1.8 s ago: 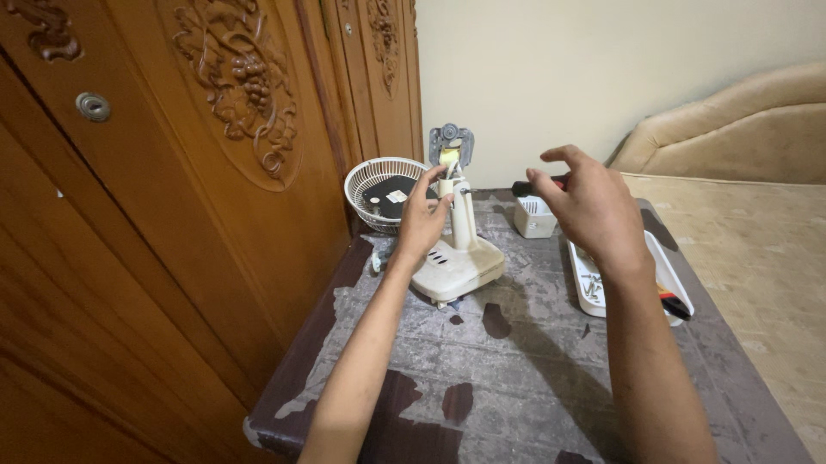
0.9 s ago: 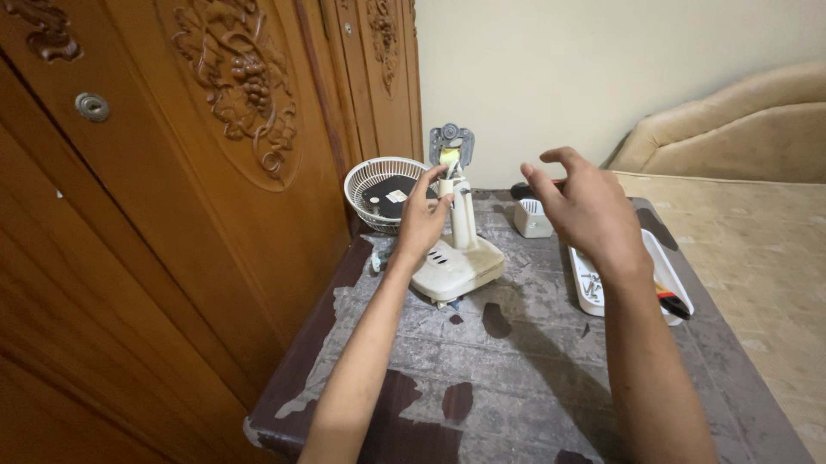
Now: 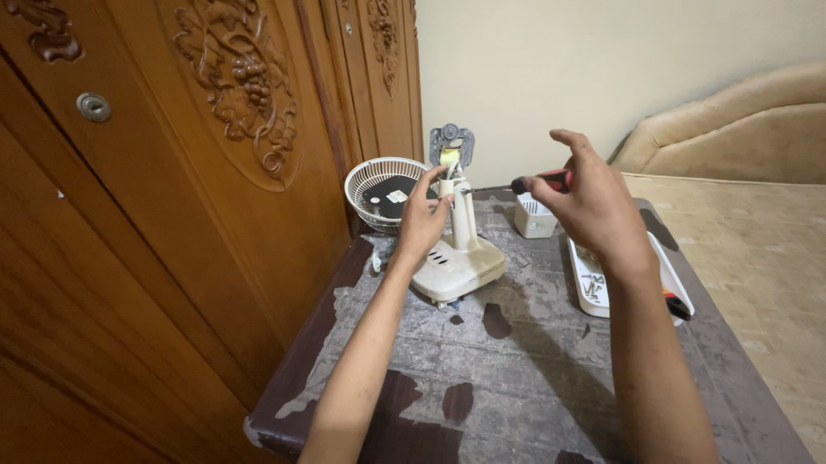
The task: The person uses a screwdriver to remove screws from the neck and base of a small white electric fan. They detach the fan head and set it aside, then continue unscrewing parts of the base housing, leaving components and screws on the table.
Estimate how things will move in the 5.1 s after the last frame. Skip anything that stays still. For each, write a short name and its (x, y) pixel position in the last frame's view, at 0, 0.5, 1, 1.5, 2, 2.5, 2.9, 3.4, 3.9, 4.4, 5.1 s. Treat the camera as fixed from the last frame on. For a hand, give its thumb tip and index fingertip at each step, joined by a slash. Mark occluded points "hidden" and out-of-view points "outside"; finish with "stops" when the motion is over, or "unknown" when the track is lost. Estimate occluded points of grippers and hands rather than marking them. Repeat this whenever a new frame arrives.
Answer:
right hand: (525, 182)/(556, 132) (529, 168)/(555, 153) (533, 193)/(544, 134) (528, 178)/(564, 127) (535, 170)/(569, 141) (534, 167)/(557, 160) (521, 183)/(555, 141) (539, 192)/(555, 128) (543, 169)/(568, 154) (521, 193)/(530, 136) (522, 186)/(554, 140)

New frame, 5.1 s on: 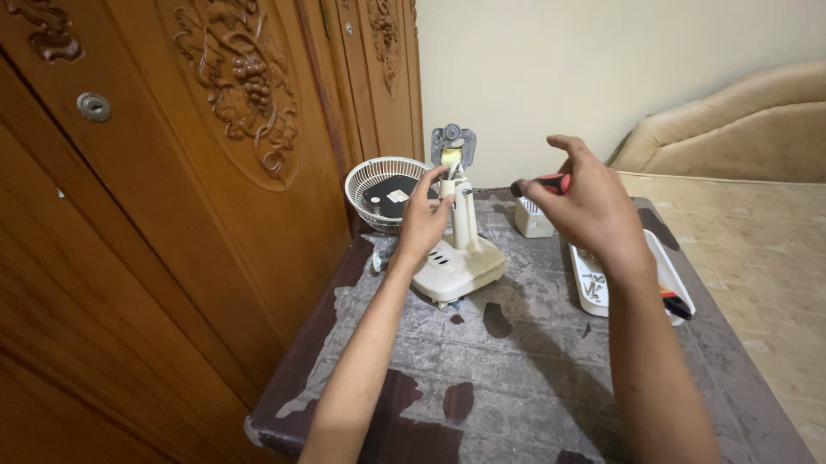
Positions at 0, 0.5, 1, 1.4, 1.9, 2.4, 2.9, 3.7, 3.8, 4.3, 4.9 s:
right hand: (521, 185)/(554, 140) (529, 183)/(553, 148) (533, 167)/(569, 142) (531, 200)/(553, 127) (535, 177)/(568, 141) (531, 164)/(551, 151) (531, 170)/(559, 142) (538, 158)/(550, 153) (543, 154)/(553, 157) (531, 168)/(542, 166) (543, 173)/(546, 168)

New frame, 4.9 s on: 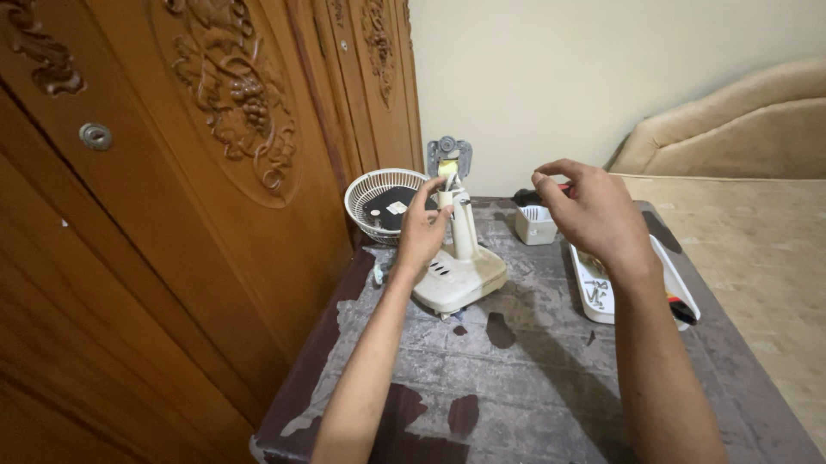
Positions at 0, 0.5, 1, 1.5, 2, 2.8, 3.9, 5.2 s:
red and black screwdriver: (523, 197) (525, 193) (526, 194) (529, 197) (533, 196) (539, 205) (538, 222) (535, 216)
right hand: (538, 180)/(541, 174) (537, 179)/(577, 136) (541, 191)/(574, 127) (541, 175)/(571, 160) (544, 172)/(583, 145) (543, 201)/(563, 199) (542, 220)/(556, 221) (529, 229)/(546, 198)

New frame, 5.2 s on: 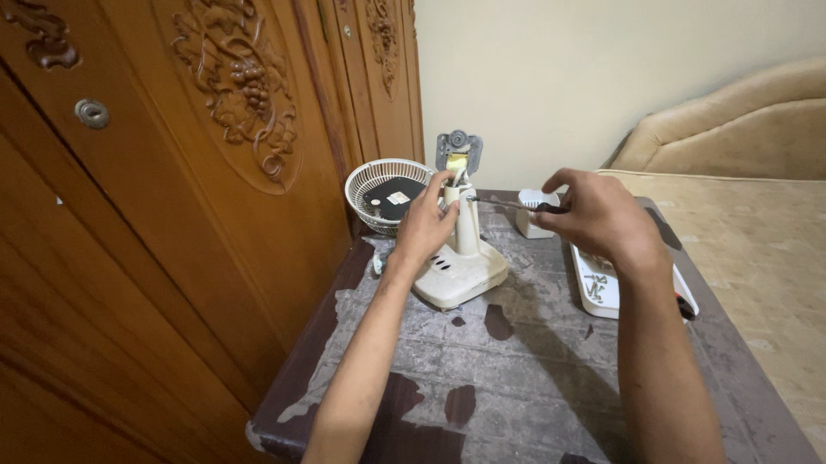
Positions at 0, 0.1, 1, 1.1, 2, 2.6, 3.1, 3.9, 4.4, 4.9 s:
red and black screwdriver: (539, 209) (540, 211) (535, 194) stops
right hand: (533, 222)/(551, 191) (538, 218)/(551, 192) (530, 212)/(542, 170) (530, 205)/(550, 168) (548, 173)/(560, 175) (543, 208)/(545, 173) (542, 186)/(557, 160) (539, 188)/(554, 161) (544, 177)/(560, 181) (539, 201)/(540, 164)

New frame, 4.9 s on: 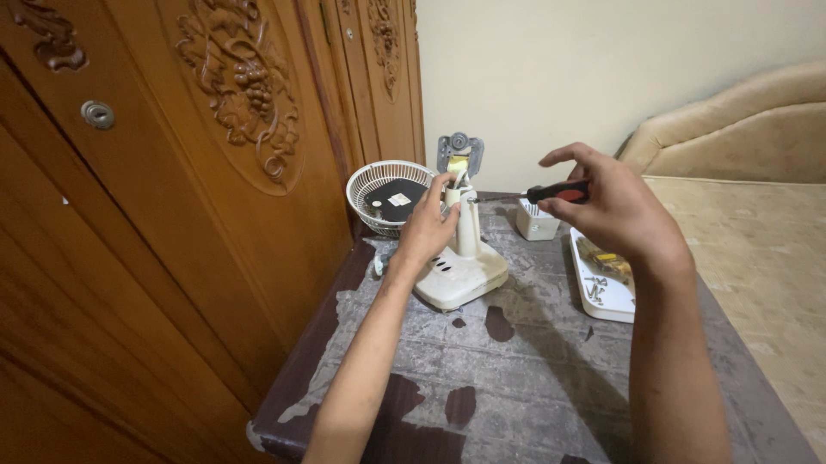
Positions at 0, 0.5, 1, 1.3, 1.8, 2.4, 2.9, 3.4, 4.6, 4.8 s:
right hand: (540, 203)/(542, 165) (545, 188)/(565, 164) (556, 167)/(577, 171) (552, 185)/(573, 163) (555, 165)/(578, 170) (544, 205)/(551, 179) (556, 180)/(575, 173) (537, 193)/(567, 157) (551, 187)/(560, 146) (551, 200)/(548, 157)

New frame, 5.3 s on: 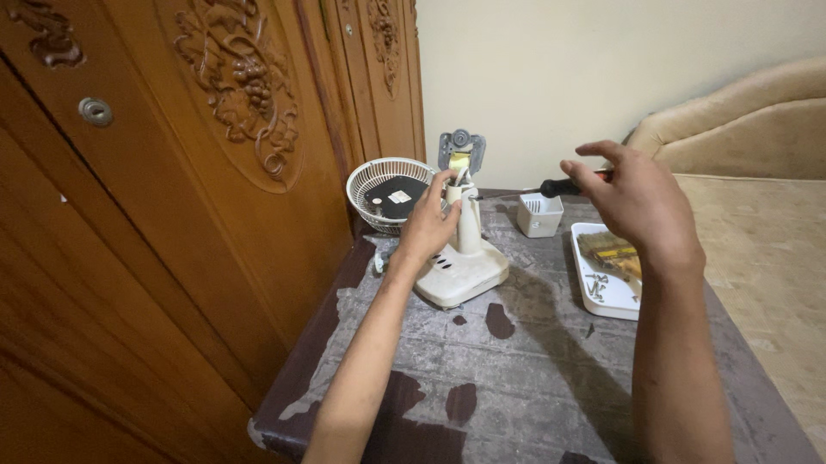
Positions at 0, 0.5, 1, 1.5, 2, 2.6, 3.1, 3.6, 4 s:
right hand: (560, 165)/(583, 152) (544, 202)/(561, 127) (548, 180)/(570, 143) (545, 187)/(583, 119) (544, 183)/(570, 125) (562, 165)/(592, 149) (541, 194)/(546, 164) (553, 178)/(570, 141) (558, 175)/(580, 157)

